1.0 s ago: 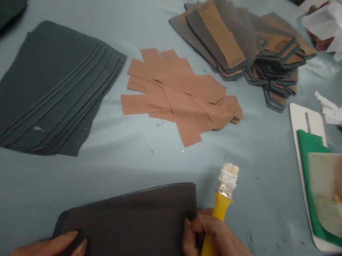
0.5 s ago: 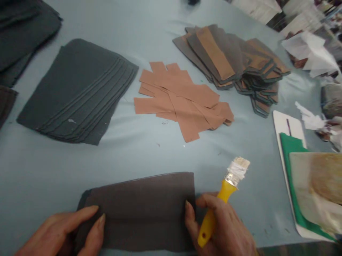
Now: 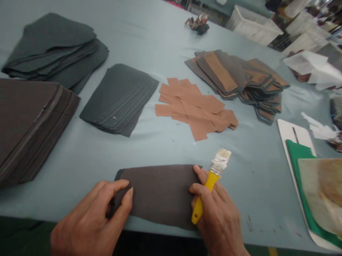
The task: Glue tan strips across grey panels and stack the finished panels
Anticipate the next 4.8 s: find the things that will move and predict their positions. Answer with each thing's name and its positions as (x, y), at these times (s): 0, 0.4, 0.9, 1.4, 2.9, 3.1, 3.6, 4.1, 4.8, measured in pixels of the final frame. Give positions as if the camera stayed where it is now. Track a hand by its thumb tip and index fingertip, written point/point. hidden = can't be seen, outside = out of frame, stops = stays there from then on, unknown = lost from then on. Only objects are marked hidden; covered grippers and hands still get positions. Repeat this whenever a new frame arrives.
yellow-handled glue brush: (211, 183) (209, 182) (212, 182) (205, 182) (189, 182) (185, 180) (178, 182) (171, 179) (188, 180)
right hand: (201, 191)/(191, 192) (204, 196)/(191, 194) (199, 191)/(192, 193) (185, 192)/(185, 190) (164, 205)/(169, 193) (166, 201)/(166, 192) (156, 208)/(157, 191) (153, 206)/(150, 188) (177, 194)/(168, 190)

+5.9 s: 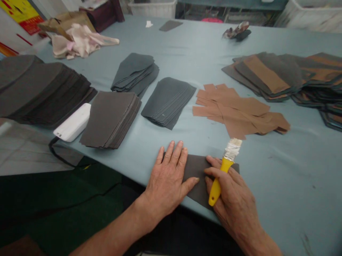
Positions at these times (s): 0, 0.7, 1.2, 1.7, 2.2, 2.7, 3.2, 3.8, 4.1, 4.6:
yellow-handled glue brush: (224, 169) (223, 170) (250, 183) (225, 176) (196, 168) (198, 168) (193, 159) (200, 158) (197, 169) (197, 177)
left hand: (198, 179)/(187, 150) (185, 172)/(177, 147) (167, 182)/(160, 155) (208, 211)/(204, 183) (209, 210)/(203, 180) (212, 211)/(202, 176) (212, 212)/(202, 176) (212, 215)/(201, 178) (211, 214)/(204, 180) (210, 215)/(206, 182)
right hand: (209, 178)/(205, 174) (209, 177)/(204, 174) (221, 192)/(221, 184) unknown

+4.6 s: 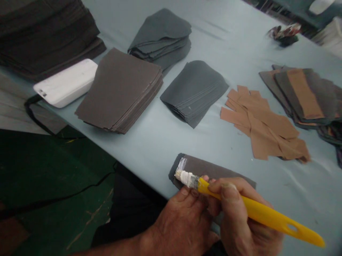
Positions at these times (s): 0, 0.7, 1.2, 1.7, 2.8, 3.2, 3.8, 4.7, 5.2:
yellow-handled glue brush: (242, 205) (239, 196) (246, 187) (239, 190) (235, 198) (264, 203) outside outside outside
left hand: (221, 232)/(224, 196) (225, 232)/(223, 194) (225, 235)/(221, 191) (227, 235)/(222, 191) (225, 233)/(222, 192) (224, 234)/(221, 194) (220, 222)/(221, 193) (209, 215)/(219, 191) (207, 216)/(217, 190)
right hand: (220, 185)/(208, 197) (218, 179)/(210, 187) (231, 172)/(217, 178) (229, 171)/(214, 180) (224, 183)/(210, 193) (256, 184)/(236, 199) outside outside/(319, 242) outside/(307, 234)

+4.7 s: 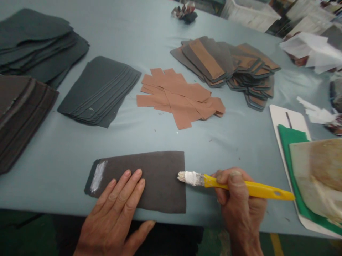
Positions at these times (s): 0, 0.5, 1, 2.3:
right hand: (230, 168)/(217, 185) (223, 169)/(211, 183) (219, 174)/(212, 184) (218, 174)/(211, 186)

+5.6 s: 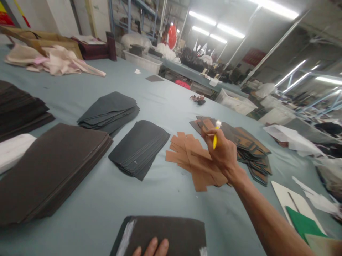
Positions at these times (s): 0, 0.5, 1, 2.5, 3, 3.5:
yellow-handled glue brush: (216, 137) outside outside outside outside outside
tan strip: (207, 129) (205, 222) outside outside outside outside
right hand: (208, 138)/(208, 134) (220, 226)/(239, 221) outside outside unknown

